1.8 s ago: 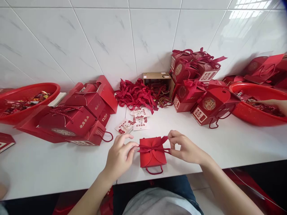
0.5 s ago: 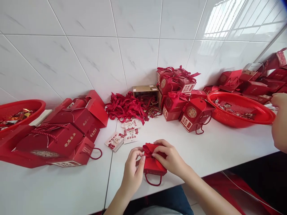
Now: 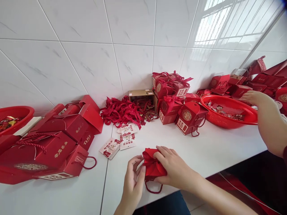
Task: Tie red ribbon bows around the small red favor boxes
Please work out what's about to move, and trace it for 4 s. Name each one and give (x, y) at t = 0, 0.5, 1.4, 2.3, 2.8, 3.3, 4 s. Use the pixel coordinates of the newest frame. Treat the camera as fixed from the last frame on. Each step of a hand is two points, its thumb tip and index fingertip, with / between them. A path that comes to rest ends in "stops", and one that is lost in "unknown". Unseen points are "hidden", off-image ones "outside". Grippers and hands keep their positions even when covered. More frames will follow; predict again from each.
small red favor box with bow: (154, 164) (197, 85) (185, 95) (186, 99) (186, 102) (187, 106) (187, 106)
small red favor box with gold emblem: (193, 113) (193, 113) (193, 113) (193, 113) (192, 115) (174, 129) (141, 155)
left hand: (142, 165)/(141, 161) (138, 171)/(136, 166) (139, 170)/(136, 165) (138, 171)/(135, 165) (119, 175)/(113, 169) (110, 184)/(106, 177) (131, 118)/(132, 122)
right hand: (155, 184)/(152, 160) (202, 92)/(199, 74) (192, 101)/(181, 89) (186, 102)/(188, 100) (193, 111)/(200, 99) unknown

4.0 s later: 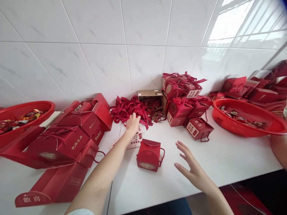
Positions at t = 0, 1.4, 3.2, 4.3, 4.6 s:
small red favor box with gold emblem: (149, 155) (149, 155) (154, 161) (157, 167) (158, 163)
red satin ribbon: (136, 115) hidden hidden (165, 179) (148, 156)
left hand: (141, 118)/(141, 122) (131, 162)/(136, 158) (142, 152)/(143, 149) (140, 153)/(141, 159) (115, 155)/(115, 157)

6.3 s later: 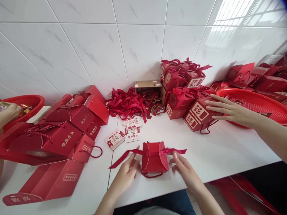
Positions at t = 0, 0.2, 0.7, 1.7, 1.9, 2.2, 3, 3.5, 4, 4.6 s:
small red favor box with gold emblem: (155, 158) (155, 158) (155, 159) (156, 176) (156, 177) (154, 178) (151, 167) (153, 158) (157, 160) (159, 157)
red satin ribbon: (155, 152) (155, 152) (154, 154) (156, 159) (156, 160) (155, 158) (154, 137) (159, 144) (157, 155) (158, 155)
left hand: (140, 163)/(142, 159) (130, 155)/(132, 149) (105, 156)/(110, 151) (148, 129)/(148, 127) (146, 129)/(146, 128) (143, 128)/(145, 128) (151, 134)/(152, 148) (120, 158)/(115, 144) (138, 157)/(136, 150) (146, 155)/(140, 164)
right hand: (174, 153)/(169, 160) (177, 149)/(175, 150) (188, 153)/(188, 154) (182, 125)/(174, 130) (188, 123)/(181, 131) (183, 119)/(175, 124) (170, 137)/(157, 142) (201, 147)/(196, 146) (185, 150)/(182, 144) (173, 150)/(178, 155)

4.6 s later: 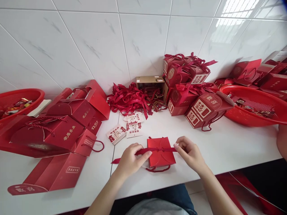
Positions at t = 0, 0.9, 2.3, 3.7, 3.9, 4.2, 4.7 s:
small red favor box with gold emblem: (161, 152) (165, 165) (153, 161) (186, 118) stops
small red favor box with gold lettering: (211, 106) (211, 106) (211, 106) (215, 105) (229, 104) (176, 137) (152, 146)
red satin ribbon: (159, 150) (164, 153) (155, 156) (188, 112) stops
left hand: (148, 150)/(141, 158) (156, 156)/(168, 154) (143, 148)/(141, 148) (141, 166)/(137, 156) (141, 167)/(137, 156) (139, 161)/(137, 153) (127, 113)/(126, 114)
right hand: (175, 146)/(179, 151) (162, 158)/(163, 162) (171, 169)/(175, 176) (204, 112)/(240, 101) (214, 112)/(260, 100) (174, 150)/(190, 131) (169, 168)/(170, 150)

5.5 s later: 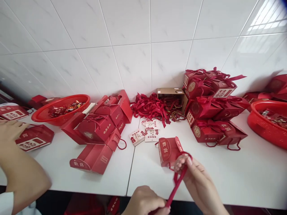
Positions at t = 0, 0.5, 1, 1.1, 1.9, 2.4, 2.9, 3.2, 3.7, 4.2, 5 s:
small red favor box with gold lettering: (170, 151) (170, 151) (177, 154) (177, 155) (179, 149) (179, 149) (179, 152) (179, 152) (180, 153) (174, 153) (174, 156)
red satin ribbon: (178, 182) (219, 189) (202, 154) (201, 150) (203, 177) (204, 175) (204, 168) (204, 169) (195, 166) (211, 160) (183, 162)
left hand: (171, 209)/outside (169, 162)/(172, 153) (171, 152)/(185, 145) (172, 151)/(185, 146) (183, 163)/(183, 169) (183, 162)/(187, 167) (176, 150)/(181, 149) (176, 149)/(182, 148) (174, 140)/(178, 142) (162, 150)/(162, 146) (162, 148)/(160, 143)
right hand: (189, 159)/(182, 164) (237, 147)/(237, 162) (202, 146)/(210, 163) (205, 146)/(209, 163) (219, 183)/(204, 176) (195, 160)/(199, 172) (189, 147)/(195, 158) (186, 145)/(193, 156) (180, 143)/(177, 146) (242, 139)/(214, 142) (166, 142)/(173, 150)

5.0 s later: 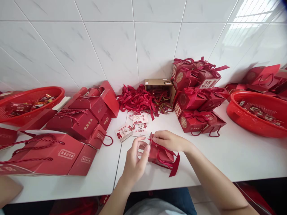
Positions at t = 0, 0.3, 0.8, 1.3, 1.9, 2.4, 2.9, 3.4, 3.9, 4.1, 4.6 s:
small red favor box with gold lettering: (160, 151) (160, 151) (161, 148) (162, 148) (163, 149) (162, 149) (163, 149) (162, 149) (166, 151) (169, 154) (172, 159)
red satin ribbon: (168, 156) (167, 158) (166, 144) (169, 143) (167, 146) (164, 144) (166, 144) (165, 144) (167, 142) (171, 143) (174, 145)
left hand: (148, 145)/(146, 139) (144, 137)/(145, 142) (146, 135)/(147, 141) (150, 139)/(145, 143) (142, 141)/(137, 144) (144, 146)/(145, 137) (140, 148)/(138, 142) unknown
right hand: (152, 138)/(159, 146) (155, 137)/(155, 143) (175, 147)/(174, 145) (180, 141)/(185, 150) (179, 146)/(178, 150) (179, 149)/(170, 149) (190, 146)/(190, 149) (199, 148)/(197, 150) (221, 137)/(214, 139) (218, 129)/(212, 129) (193, 123)/(185, 126)

